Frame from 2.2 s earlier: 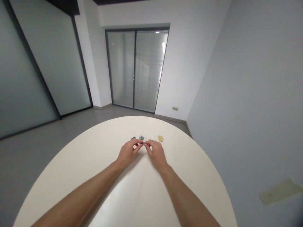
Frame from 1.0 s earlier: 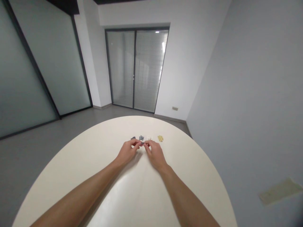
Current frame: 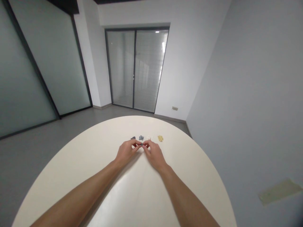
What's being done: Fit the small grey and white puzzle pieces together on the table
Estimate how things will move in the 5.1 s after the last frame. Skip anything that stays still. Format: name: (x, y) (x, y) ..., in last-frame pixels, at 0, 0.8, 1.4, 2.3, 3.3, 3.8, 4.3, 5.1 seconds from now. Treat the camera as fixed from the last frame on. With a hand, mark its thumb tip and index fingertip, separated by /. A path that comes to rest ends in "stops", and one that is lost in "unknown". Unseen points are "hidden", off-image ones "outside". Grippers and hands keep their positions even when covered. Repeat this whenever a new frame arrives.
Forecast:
small dark grey puzzle piece: (143, 144) (142, 145) (137, 142) (132, 141) (133, 140) stops
left hand: (141, 146)/(142, 146) (140, 145)/(142, 145) (136, 142)/(137, 143) (132, 144)/(132, 143) (132, 144)/(133, 140) (138, 149)/(139, 147) (140, 154)/(141, 146) (140, 155)/(141, 146)
right hand: (144, 146)/(142, 145) (144, 145)/(143, 146) (144, 148)/(144, 148) (144, 150)/(144, 149) (144, 149)/(143, 149) (143, 150)/(143, 147) (143, 152)/(144, 144) unknown

